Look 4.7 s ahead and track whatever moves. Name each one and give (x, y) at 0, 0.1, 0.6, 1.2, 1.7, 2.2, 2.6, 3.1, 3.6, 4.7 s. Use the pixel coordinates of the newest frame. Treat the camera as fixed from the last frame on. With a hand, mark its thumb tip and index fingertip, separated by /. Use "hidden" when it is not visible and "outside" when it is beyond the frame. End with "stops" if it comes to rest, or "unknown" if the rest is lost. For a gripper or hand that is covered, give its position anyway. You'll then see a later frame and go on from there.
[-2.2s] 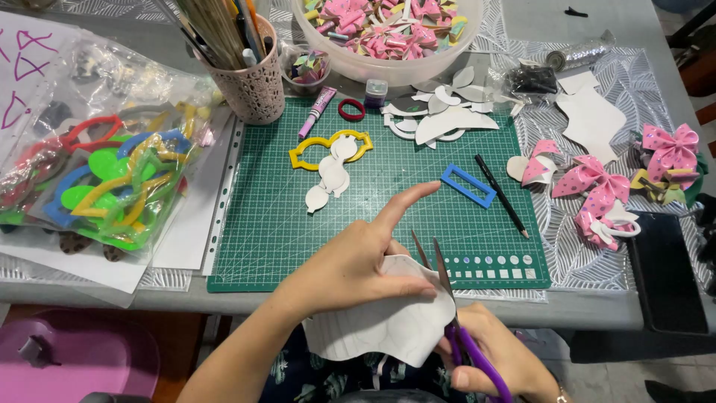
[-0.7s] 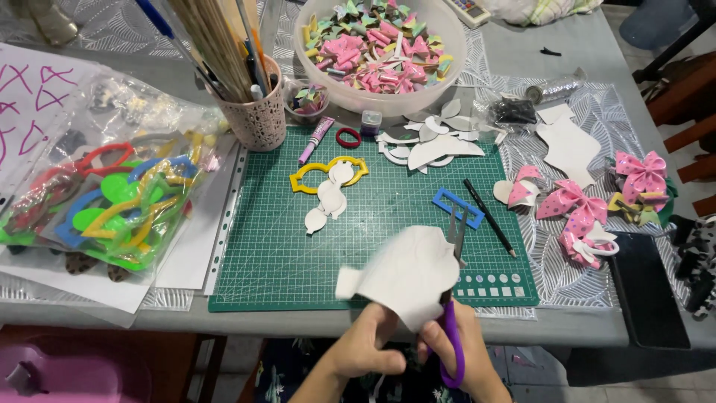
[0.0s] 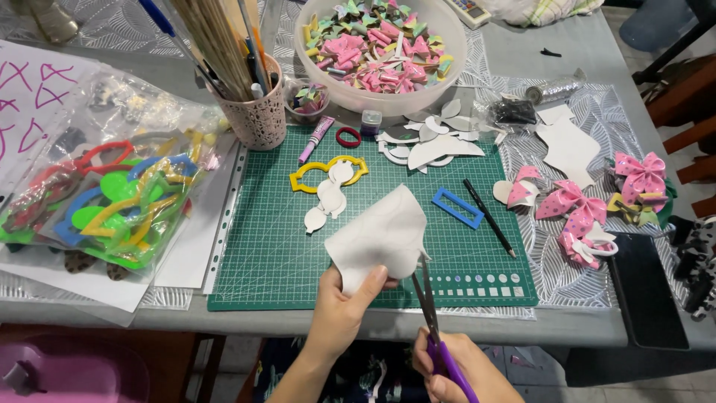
purple-handled scissors: (434, 334) (434, 328) (441, 316) (443, 317) (439, 316) (434, 335) (435, 333) (436, 334) (434, 335) (420, 336)
white sheet with traced outlines: (380, 238) (384, 240) (392, 248) (394, 249) (407, 258) (383, 253) (394, 259) (394, 258) (394, 259) (389, 269)
left hand: (383, 272)/(386, 261) (387, 276)/(392, 270) (391, 285)/(392, 274) (392, 287)/(392, 274) (418, 345)/(405, 292) (405, 292)/(397, 281) (403, 303)/(390, 271) (404, 306)/(397, 273) (404, 309)/(399, 277) (403, 311)/(399, 303)
right hand: (431, 382)/(431, 373) (431, 375)/(433, 367) (437, 367)/(440, 356) (436, 360)/(442, 359) (414, 352)/(427, 355) (436, 389)/(442, 373) (446, 391)/(445, 367) (441, 390)/(448, 367) (431, 387)/(448, 371) (422, 381)/(409, 374)

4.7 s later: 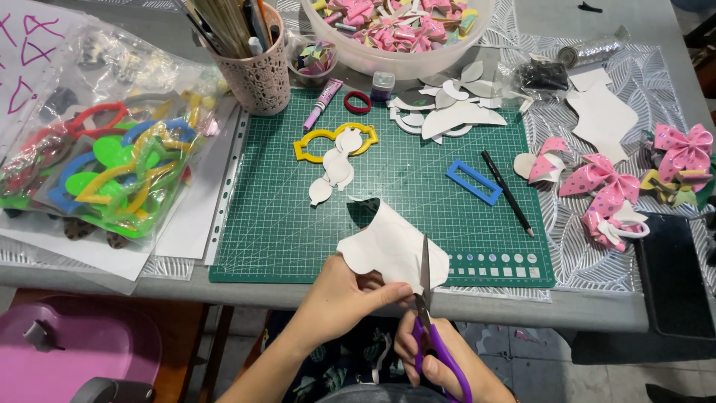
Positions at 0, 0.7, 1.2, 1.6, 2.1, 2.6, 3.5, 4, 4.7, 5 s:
white sheet with traced outlines: (395, 245) (396, 246) (394, 243) (398, 244) (400, 245) (402, 251) (402, 256) stops
left hand: (408, 290)/(405, 281) (407, 280)/(403, 303) (403, 281)/(399, 306) (400, 278)/(382, 302) (397, 279)/(382, 304) (395, 284)/(384, 307) (394, 278)/(395, 269) (392, 289)/(381, 226) (390, 290)/(383, 221) (389, 290)/(385, 221)
right hand: (426, 364)/(412, 354) (413, 356)/(412, 356) (416, 353)/(413, 356) (411, 351)/(414, 356) (416, 352)/(416, 354) (416, 363)/(427, 362) (417, 358)/(425, 357) (430, 380)/(433, 377) (425, 367)/(426, 353) (426, 366)/(431, 352)

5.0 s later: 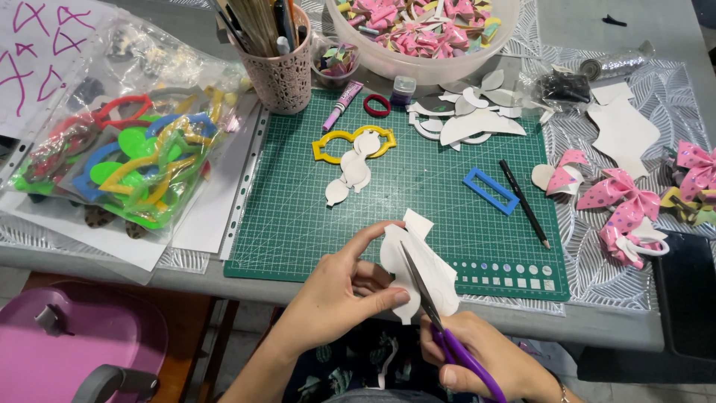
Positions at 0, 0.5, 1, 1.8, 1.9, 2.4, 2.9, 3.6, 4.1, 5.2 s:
purple-handled scissors: (434, 319) (432, 317) (438, 318) (435, 310) (433, 308) (430, 310) (433, 314) (442, 318) (446, 320) (453, 321)
white sheet with traced outlines: (421, 268) (435, 257) (441, 255) (446, 245) (447, 254) (445, 256) (447, 260) (446, 257) (443, 261) (444, 264)
left hand: (407, 296)/(405, 226) (414, 267)/(417, 271) (417, 261)/(415, 274) (426, 254)/(411, 268) (423, 257)/(408, 272) (421, 265)/(413, 274) (420, 270)/(417, 276) (423, 269)/(418, 277) (423, 269)/(417, 280) (426, 279)/(421, 287)
right hand: (446, 376)/(447, 361) (409, 358)/(422, 347) (433, 371)/(418, 353) (443, 366)/(416, 357) (434, 362)/(412, 352) (425, 356)/(408, 350) (425, 365)/(414, 352) (441, 370)/(436, 361) (447, 372)/(449, 364) (448, 373)/(464, 360)

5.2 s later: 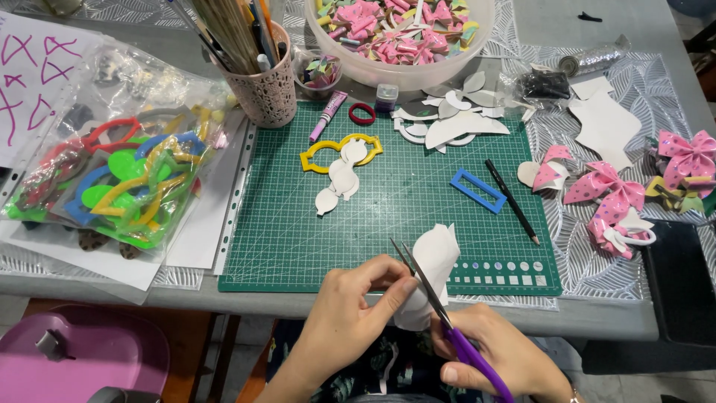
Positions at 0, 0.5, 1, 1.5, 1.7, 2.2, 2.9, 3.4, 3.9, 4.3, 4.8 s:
purple-handled scissors: (444, 321) (438, 321) (418, 320) (422, 327) (422, 328) (427, 336) (424, 333) (423, 332) (422, 330) (426, 330) (420, 325)
white sheet with traced outlines: (432, 265) (427, 269) (438, 274) (439, 266) (441, 266) (420, 264) (433, 271) (433, 271) (436, 270) (444, 271) (447, 269)
left hand: (415, 281)/(410, 290) (411, 282)/(410, 284) (412, 281)/(408, 286) (408, 285)/(407, 291) (408, 289)/(408, 295) (402, 287)/(401, 295) (408, 296)/(402, 308) (406, 296)/(401, 307) (405, 271)/(402, 273) (409, 276)/(405, 283) (405, 281)/(402, 287)
right hand: (440, 373)/(459, 359) (435, 372)/(447, 359) (401, 359)/(407, 361) (415, 371)/(413, 370) (402, 375)/(420, 369) (414, 386)/(421, 374) (410, 374)/(425, 368) (407, 370)/(426, 368) (404, 367)/(427, 370) (413, 367)/(430, 363) (411, 363)/(403, 356)

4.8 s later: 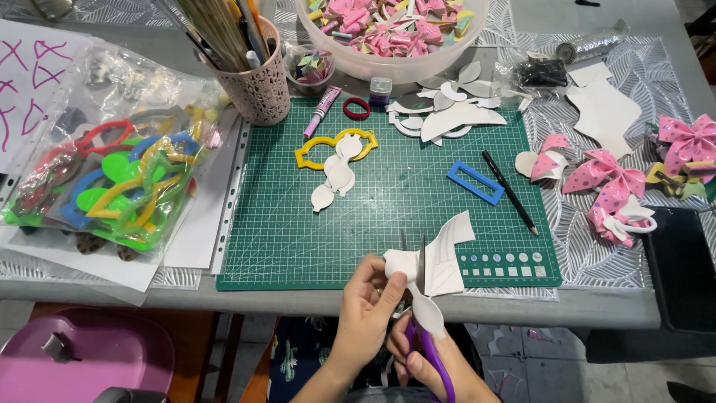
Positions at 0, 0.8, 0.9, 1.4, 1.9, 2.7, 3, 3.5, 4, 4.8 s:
purple-handled scissors: (418, 319) (419, 323) (418, 322) (419, 322) (420, 320) (422, 318) (424, 317) (428, 318) (434, 318) (437, 316)
left hand: (402, 275)/(399, 282) (407, 281)/(397, 294) (407, 281)/(398, 292) (402, 279)/(394, 289) (405, 283)/(398, 292) (409, 280)/(403, 295) (407, 281)/(397, 300) (411, 279)/(391, 303) (415, 280)/(407, 297) (417, 280)/(409, 300)
right hand: (409, 357)/(403, 350) (409, 360)/(403, 357) (409, 356)/(402, 357) (402, 357)/(403, 359) (415, 358)/(408, 357) (415, 361)/(417, 357) (414, 358)/(419, 361) (428, 366)/(417, 370) (435, 366)/(438, 362) (440, 371)/(441, 360)

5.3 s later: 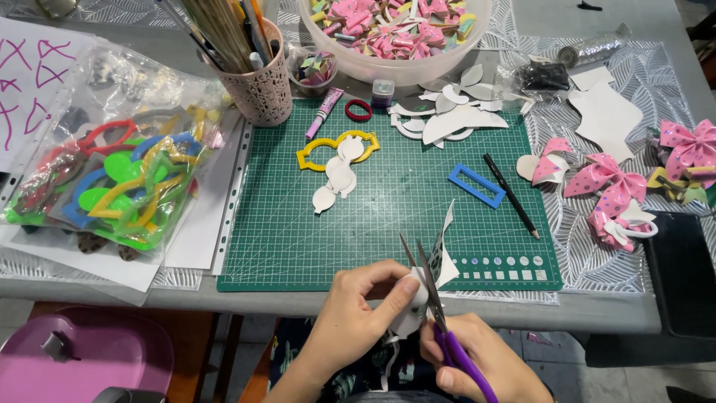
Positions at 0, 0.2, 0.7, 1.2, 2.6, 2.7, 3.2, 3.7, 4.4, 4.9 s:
purple-handled scissors: (440, 321) (437, 321) (443, 319) (449, 321) (418, 308) (418, 305) (414, 273) (505, 281) (533, 302) (512, 305)
white sheet with traced outlines: (445, 260) (447, 263) (437, 267) (438, 271) (438, 271) (438, 271) (416, 261) (416, 261) (430, 271) (438, 253)
white bow-shaped cutout: (413, 302) (415, 300) (416, 301) (416, 302) (410, 292) (410, 290) (390, 246) (348, 167) (340, 189) (340, 189)
left hand: (417, 281)/(421, 293) (420, 284)/(420, 303) (417, 285)/(415, 303) (416, 287)/(413, 303) (409, 275)/(407, 294) (410, 272)/(407, 292) (386, 240)/(393, 249) (344, 144)/(331, 120) (413, 279)/(406, 223) (429, 239)/(429, 234)
right hand: (439, 377)/(445, 363) (443, 382)/(439, 360) (445, 375)/(458, 357) (444, 375)/(462, 358) (405, 352)/(417, 350) (402, 347)/(416, 348) (387, 299)/(406, 307) (475, 302)/(476, 314) (487, 315)/(506, 327) (468, 325)/(484, 328)

